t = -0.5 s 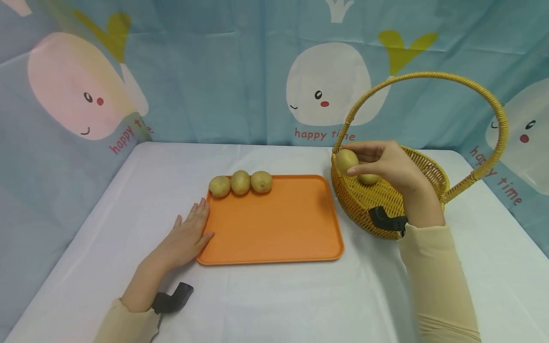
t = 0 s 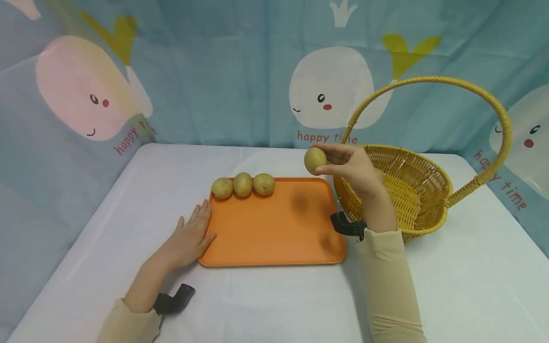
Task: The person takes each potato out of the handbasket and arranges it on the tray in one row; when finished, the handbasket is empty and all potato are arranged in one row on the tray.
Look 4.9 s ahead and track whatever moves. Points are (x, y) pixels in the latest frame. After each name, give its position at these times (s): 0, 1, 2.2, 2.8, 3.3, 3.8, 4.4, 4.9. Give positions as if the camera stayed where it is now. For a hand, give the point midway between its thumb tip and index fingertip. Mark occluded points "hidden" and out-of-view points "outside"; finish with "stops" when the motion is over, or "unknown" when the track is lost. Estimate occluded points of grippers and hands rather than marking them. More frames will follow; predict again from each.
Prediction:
small yellow potato: (316, 161) (289, 183) (284, 182) stops
right hand: (311, 159) (282, 179) (285, 181) (285, 179) (297, 162) (337, 138) (369, 143) (374, 150)

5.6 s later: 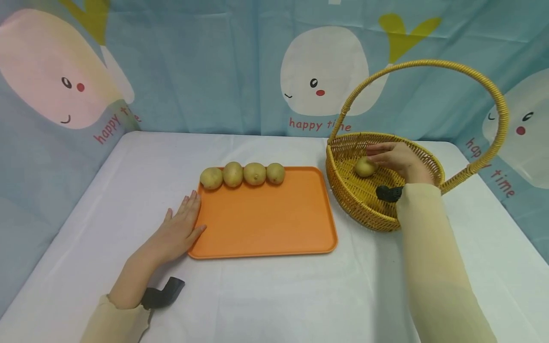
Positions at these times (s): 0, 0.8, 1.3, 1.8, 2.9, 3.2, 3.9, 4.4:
oval yellow potato: (365, 167) (365, 167) (363, 166) (363, 157) (308, 154) (289, 170) (288, 176) hidden
right hand: (363, 152) (356, 162) (355, 163) (356, 152) (300, 153) (280, 169) (279, 175) unknown

